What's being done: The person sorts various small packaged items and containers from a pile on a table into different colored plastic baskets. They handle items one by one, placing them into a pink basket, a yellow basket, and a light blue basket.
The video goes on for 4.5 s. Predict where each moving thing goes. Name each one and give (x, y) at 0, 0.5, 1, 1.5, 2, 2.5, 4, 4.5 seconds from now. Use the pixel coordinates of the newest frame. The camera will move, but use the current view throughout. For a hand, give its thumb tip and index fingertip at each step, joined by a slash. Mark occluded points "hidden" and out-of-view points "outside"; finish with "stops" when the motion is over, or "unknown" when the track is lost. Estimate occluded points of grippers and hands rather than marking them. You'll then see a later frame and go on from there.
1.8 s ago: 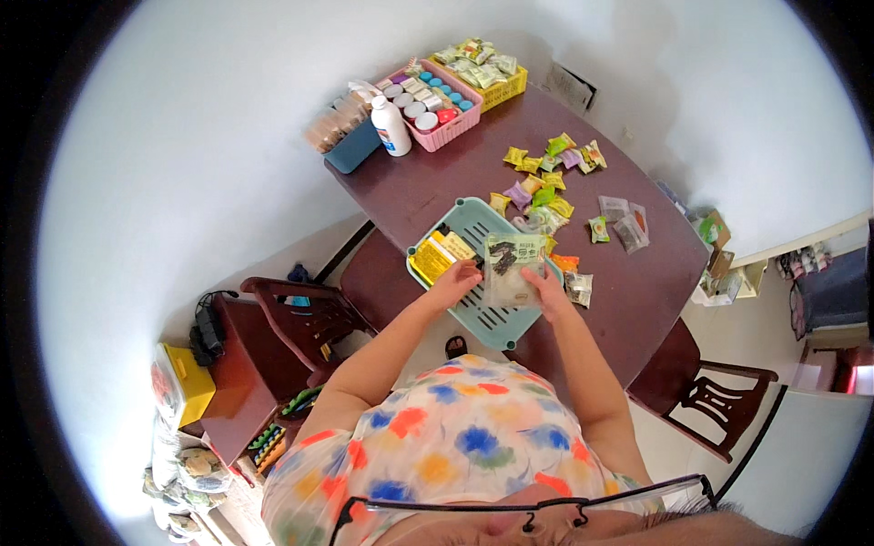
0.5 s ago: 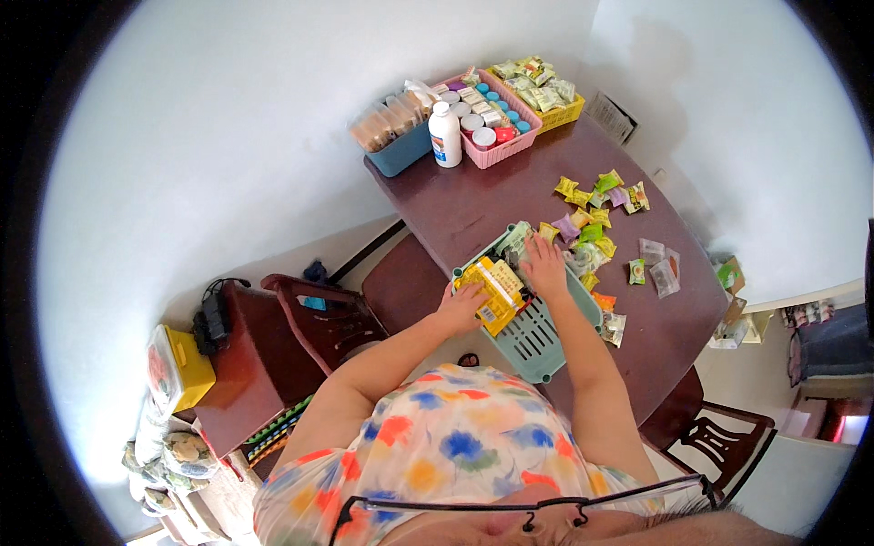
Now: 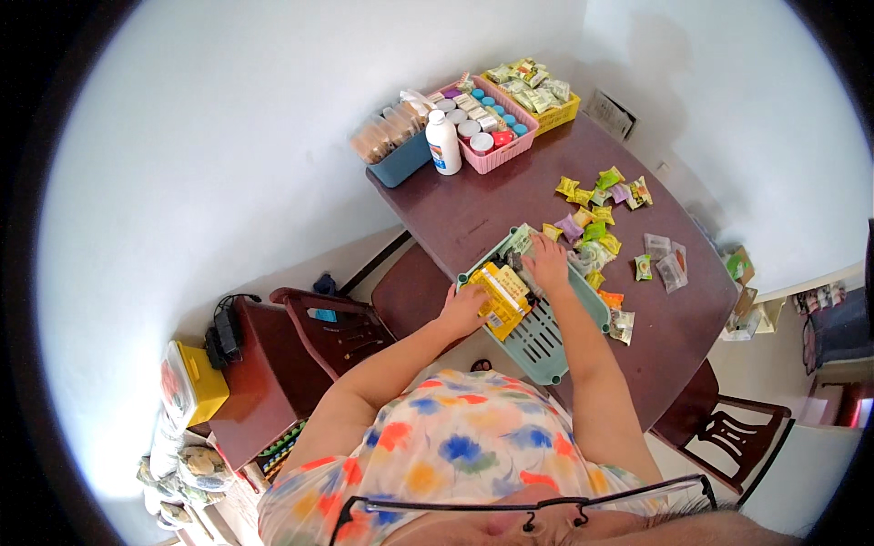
light blue plastic basket: (533, 304) (533, 304) (533, 304) (536, 305) (516, 306) (460, 267) (483, 248) (483, 248)
green and clear food pouch: (519, 248) (519, 252) (520, 257) (439, 242) stops
large yellow food packet: (501, 299) (499, 299) (503, 299) (448, 279) stops
crumpled gray-white wipe: hidden hidden (574, 262) (574, 262) (574, 262) (574, 262) (655, 324) (660, 333)
left hand: (484, 323)/(488, 300) (484, 323)/(489, 299) (490, 320)/(498, 294) (477, 281)/(473, 259) (451, 286)/(442, 277) (416, 293)/(397, 281) (563, 304)/(568, 282) (580, 275)/(592, 247)
right hand: (524, 257)/(534, 236) (521, 260)/(532, 243) (520, 271)/(526, 249) (602, 328)/(611, 327) (560, 350)/(567, 337) (523, 274)/(534, 261) (658, 334)/(670, 321) (576, 296)/(592, 275)

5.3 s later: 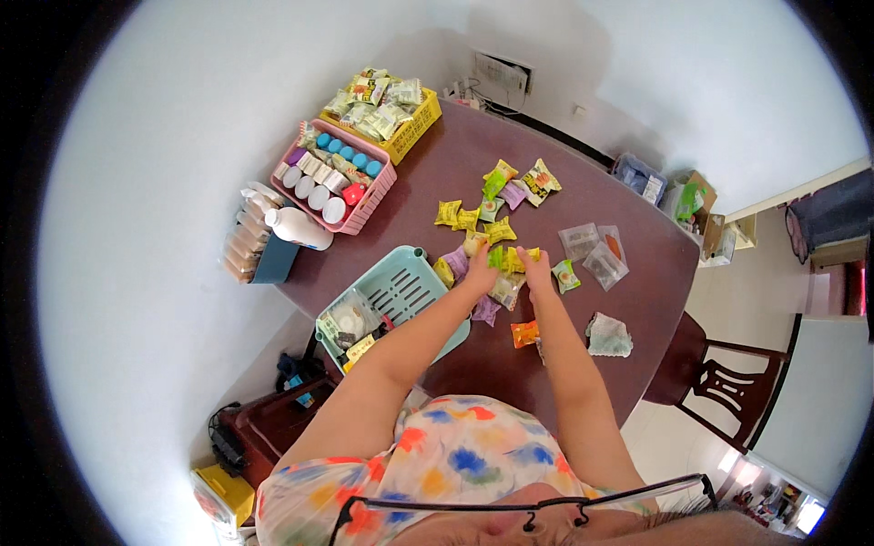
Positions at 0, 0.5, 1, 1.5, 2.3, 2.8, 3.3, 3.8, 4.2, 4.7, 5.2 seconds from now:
bunch of green and yellow snack packets: (508, 258) (500, 255) (435, 279) (386, 288) stops
handful of yellow and green snack packets: hidden (496, 233) (496, 233) (496, 233) (493, 232) (513, 244) (497, 253) (412, 307) (419, 318) hidden hidden
left hand: (494, 271)/(486, 242) (495, 262)/(490, 240) (431, 289)/(421, 269) (386, 284)/(381, 274) (506, 250)/(486, 225) (511, 245)/(505, 230) (497, 256)/(494, 244) (405, 303)/(405, 296) (414, 303)/(405, 293) (457, 283)/(457, 246) (460, 272)/(466, 241)
right hand: (518, 247)/(528, 250) (510, 252)/(509, 249) (436, 284)/(442, 267) (424, 293)/(431, 278) (540, 269)/(556, 255) (514, 242)/(520, 233) (505, 256)/(503, 244) (413, 300)/(412, 294) (419, 303)/(416, 296) (469, 285)/(481, 252) (466, 287)/(473, 247)

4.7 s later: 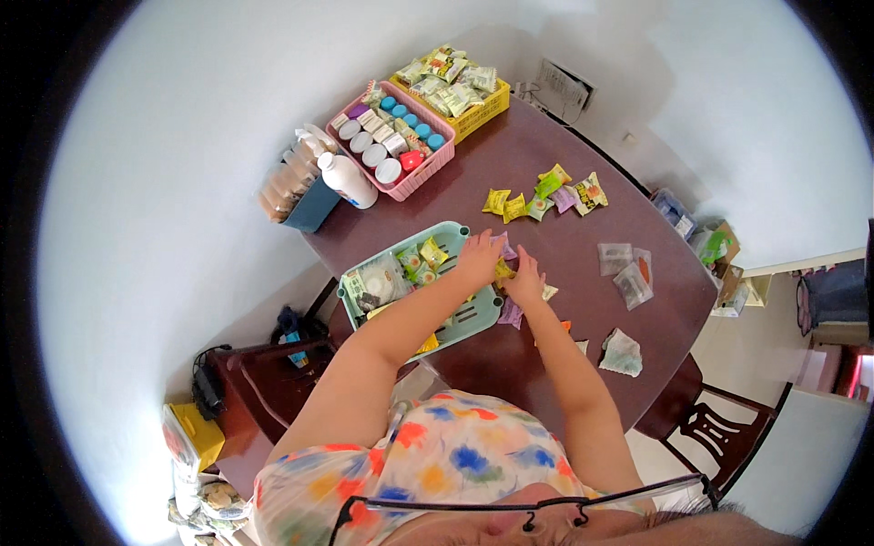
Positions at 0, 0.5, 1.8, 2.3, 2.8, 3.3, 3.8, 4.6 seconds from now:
bunch of yellow and purple snack packets: (504, 258) (507, 257) (466, 289) stops
orange snack packet: (565, 326) (565, 326) (565, 326) (565, 326) (545, 336) (556, 312) (566, 231) (533, 243)
purple snack packet: (511, 314) (511, 314) (511, 314) (517, 315) (525, 311) (532, 307) (493, 207) hidden
pair of yellow snack packets: (505, 205) (505, 205) (505, 205) (505, 205) (505, 205) (505, 205) (508, 205) (521, 246)
left hand: (494, 271)/(503, 235) (497, 262)/(510, 234) (463, 318)/(468, 295) (509, 333)/(522, 320) (517, 333)/(525, 321) (540, 314)/(533, 294) (498, 211)/(497, 203) (517, 241)/(521, 238)
right hand: (504, 276)/(523, 247) (499, 277)/(516, 240) (482, 332)/(474, 311) (565, 348)/(576, 333) (541, 346)/(553, 319) (545, 317)/(563, 305) (554, 237)/(559, 235) (527, 251)/(532, 244)

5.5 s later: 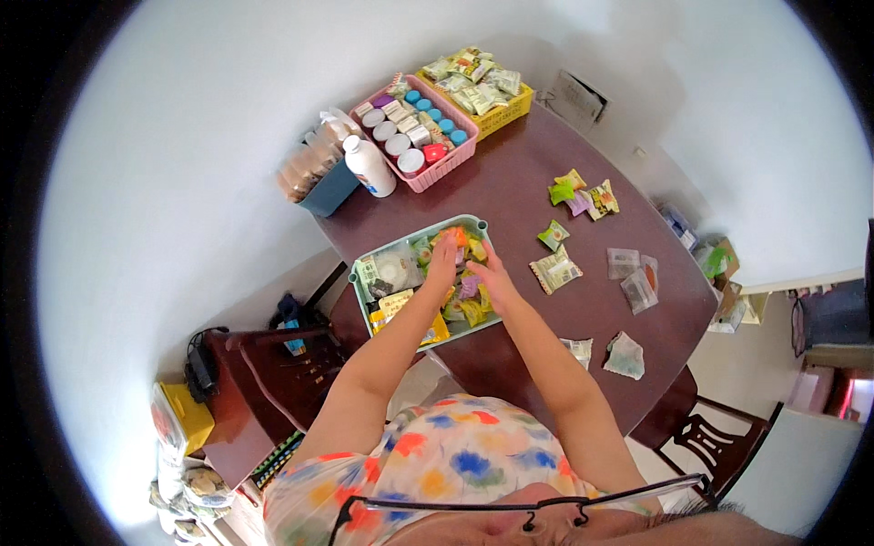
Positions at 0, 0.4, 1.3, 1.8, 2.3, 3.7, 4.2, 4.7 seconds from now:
bunch of lime and yellow snack packets: (565, 187) (565, 187) (569, 196) (540, 243) (506, 254) (469, 251) stops
lilac snack packet: (579, 203) (579, 203) (574, 209) (559, 239) (543, 216) (539, 220) (555, 231) (564, 270)
bunch of clear plastic sachets: (634, 277) (634, 277) (634, 277) (634, 277) (634, 277) (629, 273) (585, 268) (576, 282)
left hand: (453, 240)/(456, 232) (529, 256)/(524, 229) (551, 224)/(577, 198) (523, 258)/(552, 234) (494, 278)/(517, 238) (546, 268)/(554, 231) (554, 273)/(562, 233) (555, 303)/(577, 264)
right hand: (469, 264)/(483, 242) (527, 273)/(539, 254) (542, 254)/(579, 226) (536, 265)/(557, 236) (509, 281)/(516, 250) (621, 293)/(654, 284) (581, 277)/(609, 254) (566, 305)/(589, 269)

